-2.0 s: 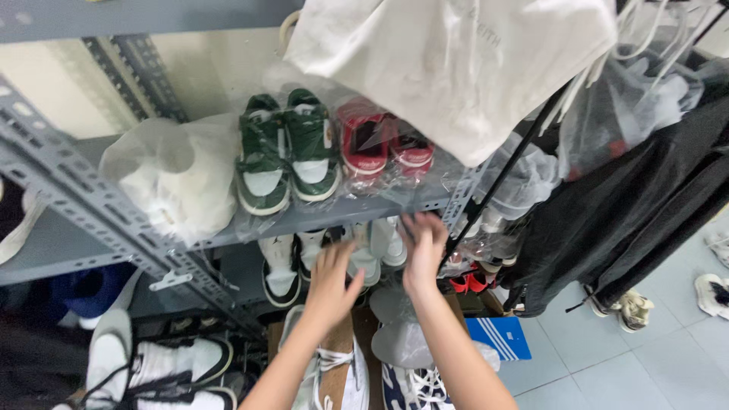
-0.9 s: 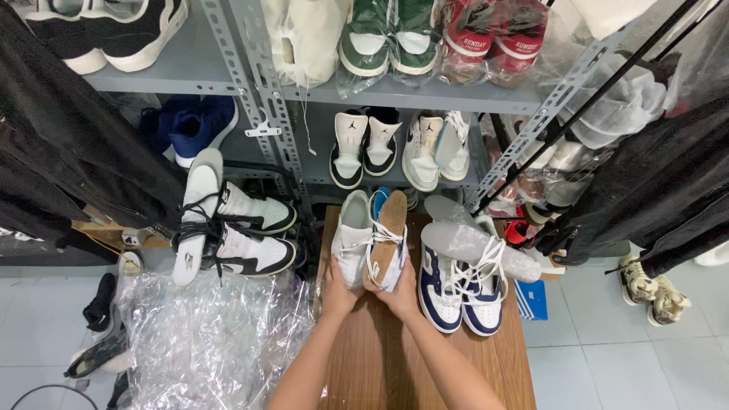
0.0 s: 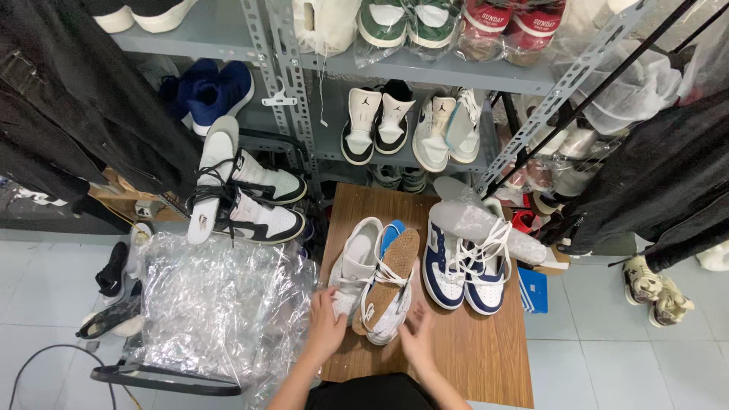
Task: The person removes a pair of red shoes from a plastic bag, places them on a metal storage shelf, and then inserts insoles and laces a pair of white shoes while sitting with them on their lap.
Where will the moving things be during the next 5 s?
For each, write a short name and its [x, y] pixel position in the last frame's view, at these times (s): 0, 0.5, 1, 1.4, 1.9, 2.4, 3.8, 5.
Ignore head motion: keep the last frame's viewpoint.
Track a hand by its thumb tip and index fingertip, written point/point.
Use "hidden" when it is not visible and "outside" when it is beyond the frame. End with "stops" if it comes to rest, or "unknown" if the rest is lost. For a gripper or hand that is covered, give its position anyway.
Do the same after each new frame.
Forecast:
white low-top sneaker: [354, 266] [364, 278] stops
white low-top sneaker: [390, 307] [400, 292] stops
cork insole with blue underside: [388, 278] [433, 286] [430, 306] [439, 308] [558, 342] [572, 293] [459, 346] [474, 352]
cork insole with blue underside: [391, 238] [430, 276] [445, 262] [469, 277] [548, 315] [579, 287] [493, 319] [512, 381]
bunch of white shoelaces: [387, 277] [403, 303] [422, 305] [430, 303] [362, 264] [346, 244] [367, 232] [480, 265]
left hand: [347, 314]/[335, 288] [392, 337]/[391, 322] [371, 307]/[374, 303] [356, 266]/[362, 280] [258, 224]/[267, 237] [169, 193]/[188, 201] [357, 195]/[364, 219] [451, 287]/[449, 297]
right hand: [398, 324]/[420, 300] [412, 300]/[408, 293] [460, 295]/[455, 279] [490, 309]/[495, 289] [602, 329]/[602, 313] [581, 320]/[594, 314] [433, 346]/[456, 305] [532, 241]/[521, 253]

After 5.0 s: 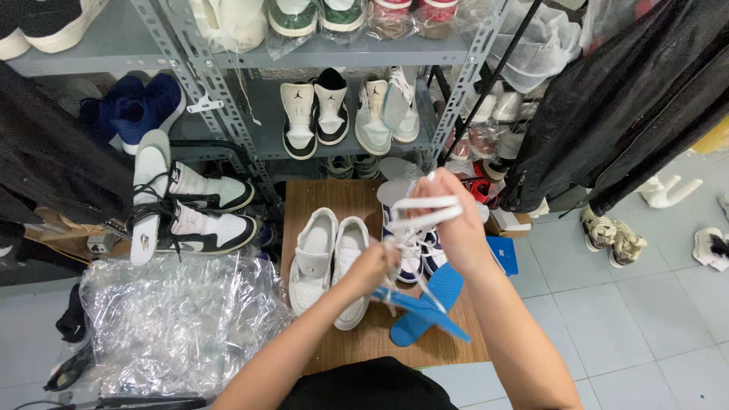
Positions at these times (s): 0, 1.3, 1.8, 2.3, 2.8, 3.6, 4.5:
white low-top sneaker: [312, 261] [312, 261] [312, 261] [312, 261] [312, 261] [305, 239] [313, 225]
white low-top sneaker: [350, 260] [350, 260] [350, 260] [350, 260] [350, 260] [345, 265] [319, 269]
bunch of white shoelaces: [412, 228] [219, 188] [210, 178] [258, 181] [311, 203] [442, 290] [432, 299]
left hand: [396, 256]/[397, 267] [158, 165]/[177, 160] [168, 148]/[187, 147] [228, 152]/[252, 165] [285, 172]/[300, 191] [351, 242]/[341, 208] [307, 240]/[307, 246]
right hand: [428, 187]/[424, 201] [442, 305]/[431, 285] [427, 310]/[415, 295] [385, 328]/[393, 299] [372, 288]/[373, 287] [440, 293]/[442, 279] [406, 301]/[411, 281]

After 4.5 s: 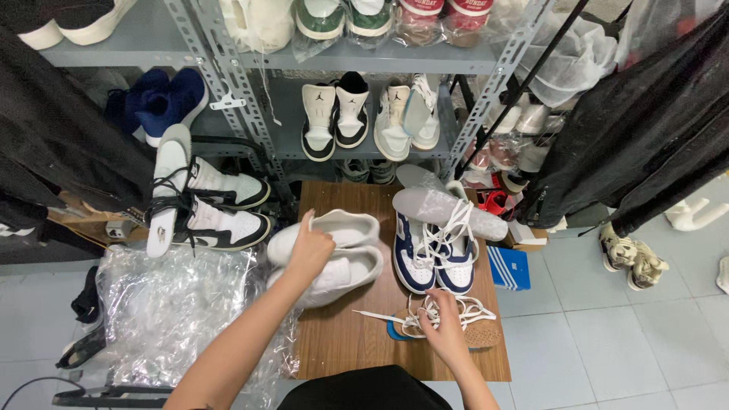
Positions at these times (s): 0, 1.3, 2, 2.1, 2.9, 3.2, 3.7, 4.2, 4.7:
white low-top sneaker: [333, 232] [360, 263] stops
white low-top sneaker: [335, 276] [320, 253] stops
cork insole with blue underside: [453, 331] [453, 331] [444, 321] [440, 320] [417, 304] [348, 253] [354, 252] [346, 251] [301, 239]
bunch of white shoelaces: [447, 312] [454, 309] [440, 308] [453, 311] [539, 305] [463, 290] [447, 305] [446, 294] [436, 286]
left hand: [323, 243]/[323, 249] [341, 299]/[331, 301] [389, 327]/[390, 314] [399, 329]/[400, 311] [384, 339]/[374, 300] [329, 304]/[304, 273] [331, 303]/[307, 268] [322, 302]/[299, 267] [301, 286]/[267, 271]
right hand: [420, 314]/[427, 293] [387, 328]/[398, 296] [442, 301]/[445, 298] [474, 292]/[475, 295] [588, 293]/[582, 297] [493, 284]/[497, 282] [403, 305]/[419, 279] [497, 257]/[492, 263] [454, 278]/[453, 262]

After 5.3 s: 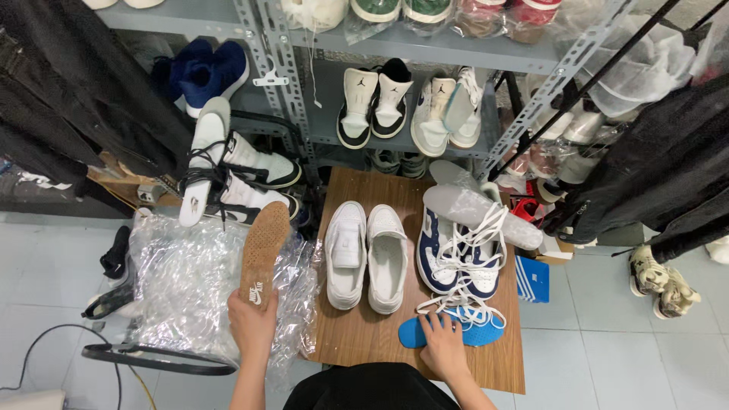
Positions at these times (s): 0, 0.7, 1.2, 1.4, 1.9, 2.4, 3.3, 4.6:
cork insole with blue underside: [263, 255] [276, 255] [335, 214] [338, 211] [366, 258] [411, 326] [423, 340] [423, 340]
cork insole with blue underside: [452, 330] [455, 297] [520, 283] [528, 285] [471, 267] [488, 269] [397, 277] [407, 284]
left hand: [276, 293]/[236, 291] [287, 297]/[253, 289] [339, 254]/[316, 246] [350, 258]/[326, 248] [353, 302]/[329, 277] [368, 350]/[371, 317] [370, 305]/[372, 287] [401, 337]/[401, 301]
right hand: [430, 347]/[422, 314] [459, 301]/[464, 287] [556, 299]/[548, 294] [540, 319]/[536, 306] [475, 306]/[502, 285] [501, 302]/[510, 288] [395, 297]/[412, 270] [420, 293]/[416, 293]

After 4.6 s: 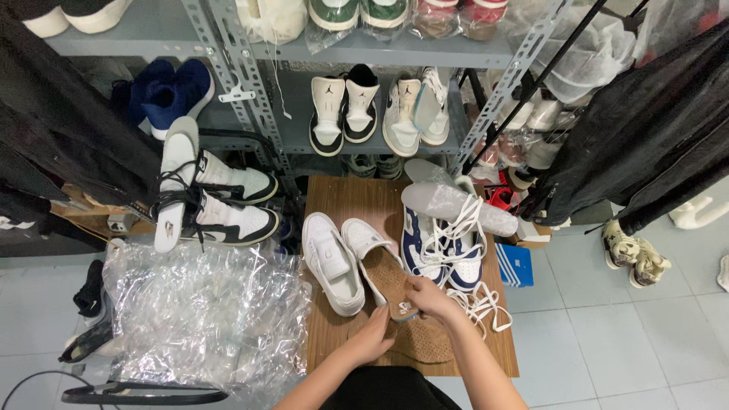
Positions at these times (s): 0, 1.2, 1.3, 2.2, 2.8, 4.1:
cork insole with blue underside: [390, 281] [394, 275] [394, 275] [389, 269] [385, 259] [391, 272]
left hand: [393, 337]/[389, 301] [369, 266]/[375, 250] [369, 271]/[376, 248] [367, 278]/[377, 253] stops
right hand: [406, 292]/[403, 291] [402, 304]/[418, 275] [402, 302]/[417, 280] [394, 300]/[399, 277] [377, 288]/[384, 267] [407, 315]/[407, 307]

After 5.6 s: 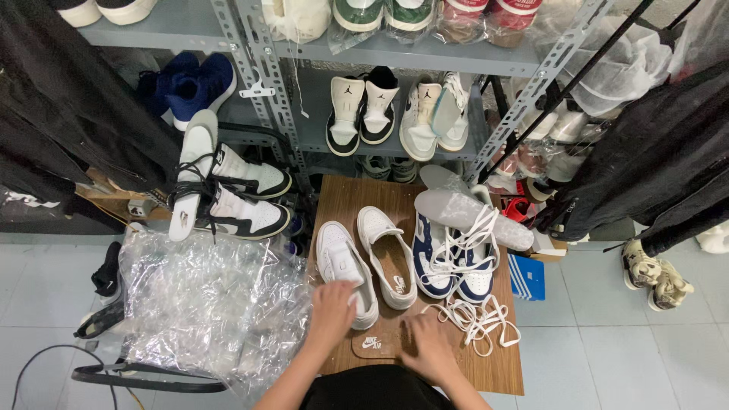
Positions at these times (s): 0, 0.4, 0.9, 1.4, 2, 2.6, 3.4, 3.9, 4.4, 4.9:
cork insole with blue underside: [396, 342] [405, 336] [414, 294] [372, 298] [354, 284] [354, 287] [351, 274] [353, 277] [354, 277] [351, 288]
left hand: [357, 306]/[357, 283] [346, 283]/[340, 254] [341, 254]/[341, 247] [342, 266]/[341, 246] stops
right hand: [402, 350]/[408, 317] [404, 341]/[400, 315] [427, 301]/[429, 297] [359, 349]/[354, 343] [357, 307]/[364, 291] [373, 333]/[372, 292] [342, 298]/[346, 286] [354, 303]/[344, 292] [354, 302]/[341, 291] [364, 329]/[360, 315]

